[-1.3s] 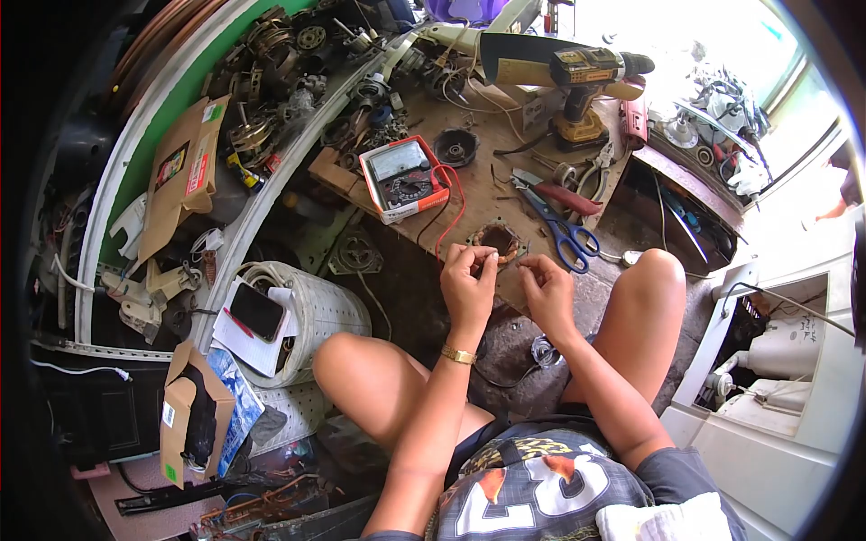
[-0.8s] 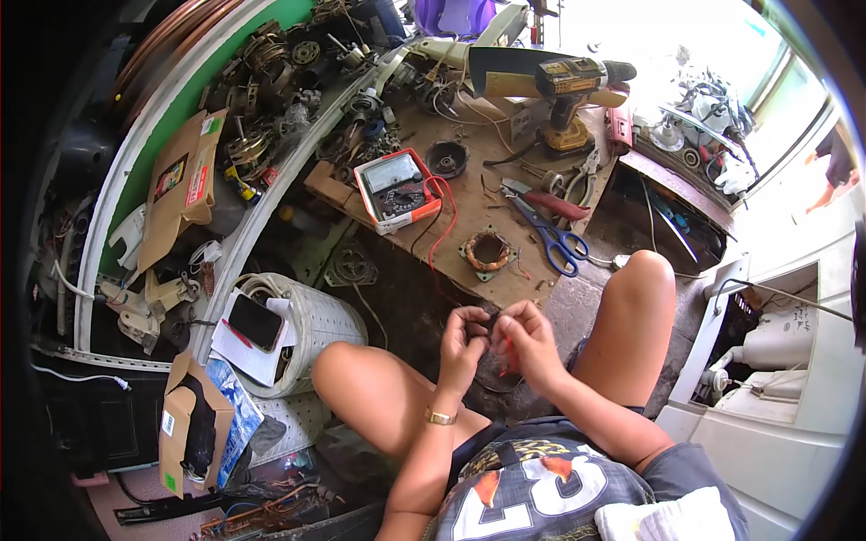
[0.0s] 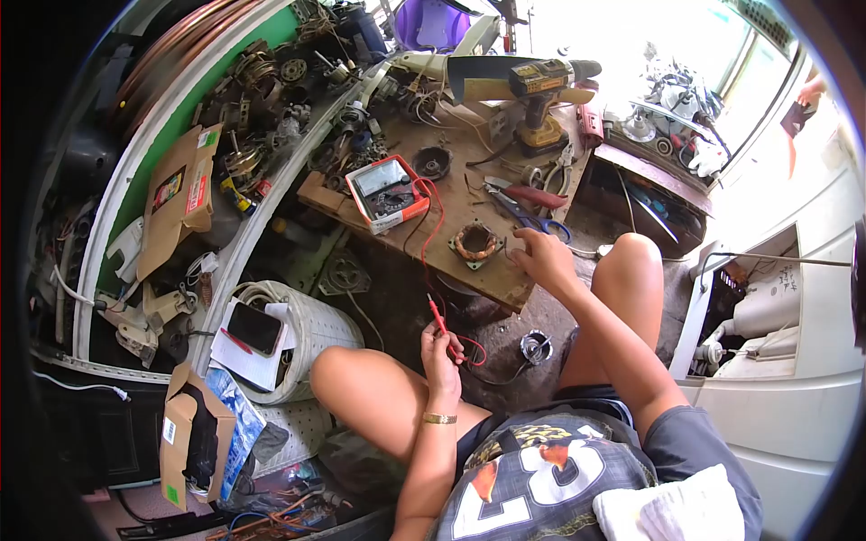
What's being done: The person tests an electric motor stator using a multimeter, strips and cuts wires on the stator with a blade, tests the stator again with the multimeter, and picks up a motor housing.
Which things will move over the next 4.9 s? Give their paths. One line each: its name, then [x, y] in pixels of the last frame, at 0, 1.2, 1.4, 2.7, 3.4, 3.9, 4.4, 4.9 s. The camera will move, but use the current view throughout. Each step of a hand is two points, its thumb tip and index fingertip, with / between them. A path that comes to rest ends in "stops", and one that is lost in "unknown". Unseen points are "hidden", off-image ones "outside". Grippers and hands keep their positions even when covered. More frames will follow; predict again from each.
red multimeter test probe: [438, 319] [425, 325] [409, 324] [389, 294] [410, 307] stops
black round motor housing with cord: [536, 348] [536, 348] [536, 348] [532, 339] [529, 350] [523, 349] [521, 336] [513, 349]
left hand: [446, 333]/[442, 318] [433, 334]/[424, 320] [419, 332]/[411, 321] [397, 301]/[384, 290] [490, 363]/[486, 358] [516, 371]/[515, 360] [504, 347]/[508, 339] [498, 360]/[505, 347]
right hand: [514, 252]/[519, 237] [503, 236]/[502, 230] [523, 228]/[521, 225] [533, 364]/[531, 352] [535, 345]/[537, 333] [533, 335]/[533, 330] [542, 324]/[539, 310] [533, 344]/[538, 332]

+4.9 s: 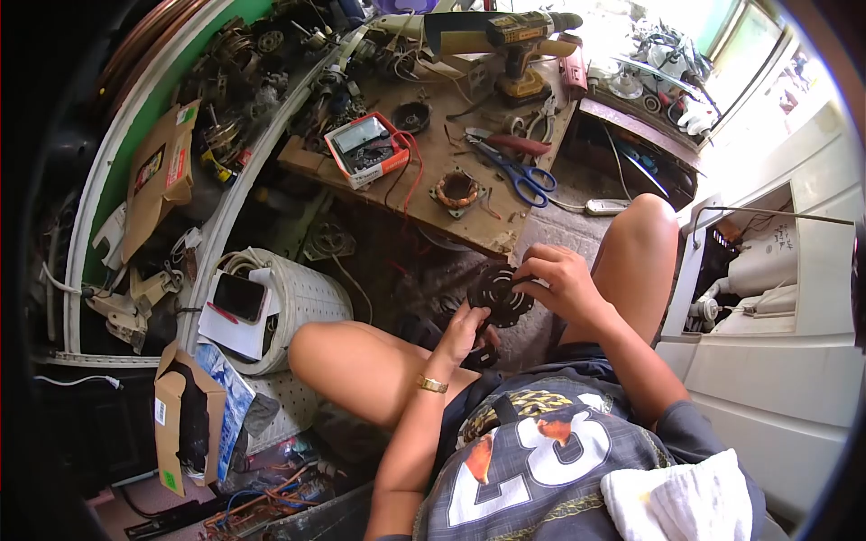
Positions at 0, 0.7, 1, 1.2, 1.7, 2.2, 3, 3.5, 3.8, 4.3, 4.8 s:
black round motor housing with cord: [499, 295] [515, 286] [523, 292] [524, 298] [531, 292] [524, 301] [425, 276] [426, 242] [429, 236] [455, 267] [473, 239]
left hand: [486, 310]/[493, 297] [512, 310]/[511, 280] [511, 316]/[514, 284] [518, 321]/[520, 292] [530, 318]/[524, 292] [517, 303]/[519, 292] [396, 271]/[403, 260] [401, 246]/[401, 229] [403, 236]/[407, 223] [440, 257]/[443, 241] [413, 292]/[420, 255]
right hand: [521, 289]/[525, 275] [529, 285]/[539, 268] [536, 281]/[546, 265] [540, 280]/[549, 266] [478, 316]/[482, 313] [420, 381]/[434, 361] [511, 203]/[520, 150] [482, 214]/[441, 165] [477, 217]/[438, 164] [465, 300]/[431, 227] [475, 292]/[457, 184]

